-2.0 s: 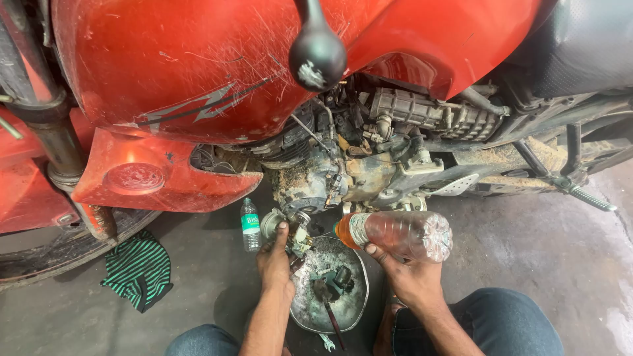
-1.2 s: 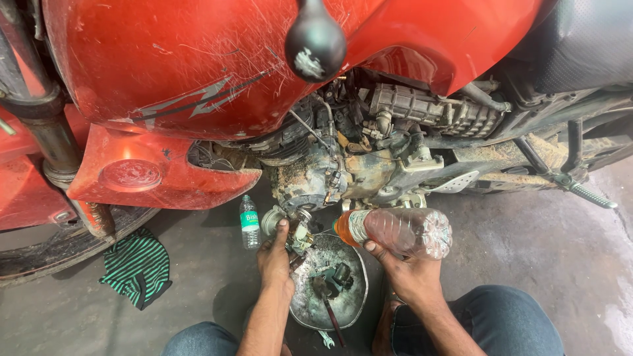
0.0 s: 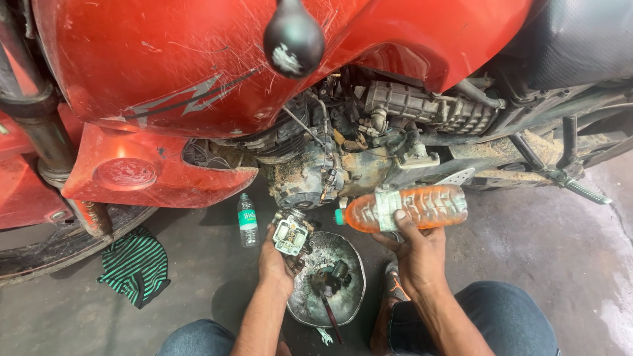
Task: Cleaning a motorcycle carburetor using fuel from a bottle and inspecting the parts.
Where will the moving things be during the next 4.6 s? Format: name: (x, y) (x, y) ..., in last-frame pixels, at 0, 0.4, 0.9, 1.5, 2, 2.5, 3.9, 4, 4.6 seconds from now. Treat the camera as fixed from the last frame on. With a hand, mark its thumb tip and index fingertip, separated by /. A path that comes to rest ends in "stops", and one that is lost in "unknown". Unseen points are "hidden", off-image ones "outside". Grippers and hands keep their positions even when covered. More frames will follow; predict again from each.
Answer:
plastic bottle of orange fuel: (404, 210) (384, 222) (394, 207) (376, 222) (395, 215) (398, 211) (382, 225) stops
metal carburetor: (291, 234) (293, 235) (297, 230) (292, 222) (294, 224) (295, 222) (305, 229) stops
left hand: (272, 226)/(289, 229) (274, 228)/(290, 232) (282, 221)/(293, 225) (281, 221)/(290, 223) (290, 223)/(293, 225) (302, 232)/(293, 231) (309, 235)/(296, 222) (308, 233)/(294, 219) (311, 240)/(299, 218)
right hand: (401, 214)/(410, 200) (370, 235)/(409, 204) (381, 219)/(411, 192) (355, 244)/(372, 216) (376, 229)/(394, 205) (378, 225)/(405, 203) (363, 239)/(381, 215) (369, 240)/(385, 213) (362, 236)/(377, 215)

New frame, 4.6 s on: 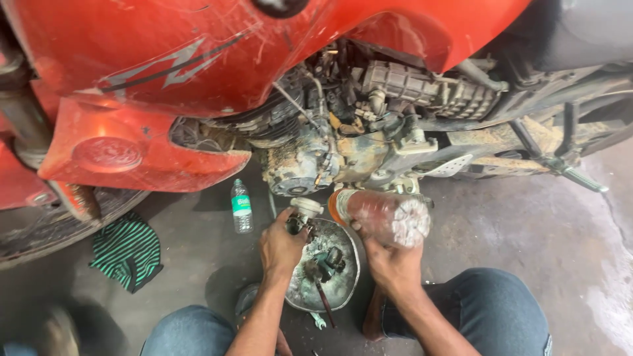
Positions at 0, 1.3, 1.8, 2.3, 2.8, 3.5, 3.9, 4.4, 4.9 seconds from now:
plastic bottle of orange fuel: (380, 215) (376, 215) (382, 211) (386, 206) (387, 203) (380, 206) (389, 194) (417, 191) (384, 197)
left hand: (305, 229)/(293, 207) (307, 220)/(295, 215) (313, 222)/(302, 215) (291, 214)/(295, 224) (286, 225)/(295, 219) (286, 225)/(297, 218) (294, 224)/(303, 222) (291, 213)/(295, 219) (303, 220)/(302, 221)
right hand: (356, 226)/(372, 205) (359, 230)/(370, 211) (360, 226)/(377, 203) (365, 221)/(377, 202) (365, 220)/(376, 204) (362, 223)/(377, 199) (370, 212)/(398, 186) (425, 189)/(425, 181) (369, 210)/(398, 190)

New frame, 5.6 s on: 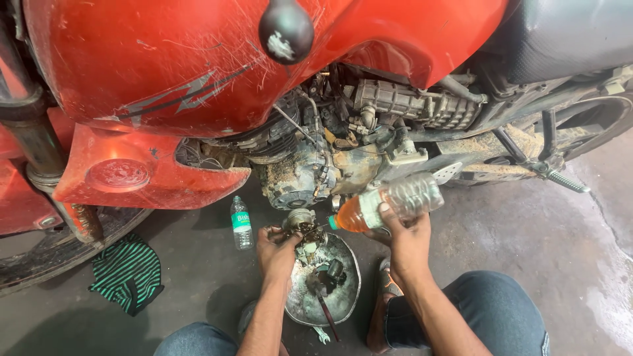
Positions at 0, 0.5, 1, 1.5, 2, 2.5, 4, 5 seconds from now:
plastic bottle of orange fuel: (388, 204) (383, 212) (369, 221) (384, 207) (391, 212) (384, 220) (378, 224) (378, 221)
left hand: (300, 233)/(284, 228) (276, 233)/(281, 228) (292, 231)/(298, 222) (294, 233)/(303, 227) (290, 232)/(298, 228) (293, 231)/(303, 228) (292, 221)/(313, 223) (290, 221)/(311, 222)
right hand: (384, 208)/(399, 195) (397, 203)/(381, 203) (379, 211)/(363, 213) (383, 211)/(402, 195) (374, 224)/(416, 202) (363, 234)/(378, 213) (356, 239)/(374, 214) (357, 237)/(379, 210)

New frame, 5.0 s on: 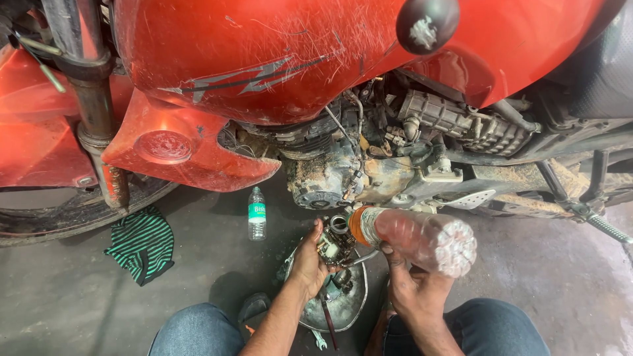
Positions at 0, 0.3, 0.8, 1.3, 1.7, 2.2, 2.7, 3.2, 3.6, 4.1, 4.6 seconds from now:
plastic bottle of orange fuel: (413, 237) (404, 237) (407, 230) (398, 224) (403, 225) (403, 225) (400, 226) (409, 230) (401, 228) (402, 224) (386, 237)
metal carburetor: (334, 241) (335, 247) (340, 247) (341, 239) (339, 237) (342, 239) (341, 238) (347, 240) (339, 243) (334, 241) (322, 246)
left hand: (317, 221)/(335, 225) (324, 230)/(333, 227) (331, 234)/(334, 226) (338, 244)/(328, 224) (331, 232)/(329, 229) (337, 241)/(333, 222) (343, 241)/(337, 231) (338, 235)/(337, 226) (327, 234)/(330, 228) (318, 235)/(323, 231) (301, 222)/(322, 231)
right hand: (389, 250)/(416, 226) (382, 250)/(417, 220) (385, 244)/(402, 222) (382, 238)/(416, 214) (382, 239)/(414, 214) (384, 238)/(415, 214) (381, 239)/(407, 215) (391, 239)/(404, 221) (382, 242)/(404, 217) (385, 242)/(424, 218) (368, 254)/(397, 223)

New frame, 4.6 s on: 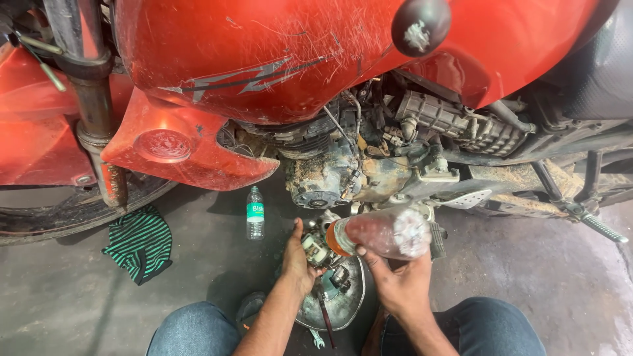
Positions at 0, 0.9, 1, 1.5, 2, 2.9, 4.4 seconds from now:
plastic bottle of orange fuel: (380, 234) (389, 224) (392, 221) (404, 226) (398, 229) (400, 225) (418, 244)
metal carburetor: (318, 244) (319, 243) (319, 244) (326, 238) (347, 250) (343, 246) (349, 230)
left hand: (297, 220)/(318, 229) (302, 220)/(321, 228) (301, 223)/(320, 229) (300, 214)/(331, 222) (331, 228)/(341, 224) (329, 230)/(336, 222) (345, 230)/(340, 211)
right hand: (362, 250)/(391, 220) (372, 240)/(408, 215) (378, 237)/(416, 210) (423, 220)/(408, 215) (413, 226)/(390, 219) (415, 222)/(396, 216) (393, 252)/(418, 228)

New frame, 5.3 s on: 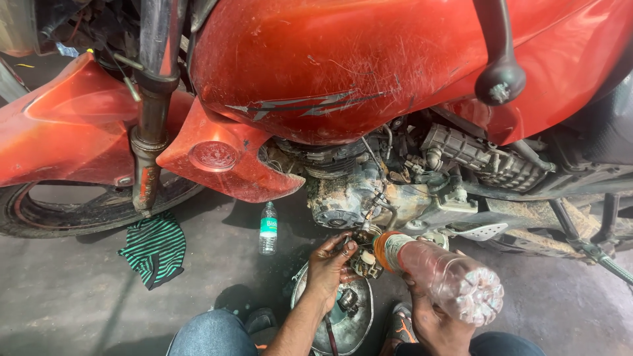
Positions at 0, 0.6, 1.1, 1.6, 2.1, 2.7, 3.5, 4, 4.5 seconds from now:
plastic bottle of orange fuel: (438, 273) (420, 279) (427, 276) (445, 272) (444, 267) (411, 264) (392, 269) (389, 267) (387, 267)
metal carburetor: (361, 253) (356, 256) (359, 249) (362, 247) (345, 251) (339, 260) (311, 253) (310, 249) (308, 248)
left hand: (353, 245)/(351, 234) (348, 241)/(348, 238) (357, 252)/(356, 228) (352, 242)/(351, 228) (329, 233)/(338, 228) (337, 247)/(330, 241) (315, 248)/(298, 247) stops
right hand: (408, 274)/(431, 254) (402, 289)/(416, 266) (401, 277)/(417, 256) (418, 277)/(447, 257) (417, 276)/(451, 254) (389, 279)/(409, 249) (381, 271)/(394, 253) (376, 272)/(386, 255) (380, 274)/(394, 258)

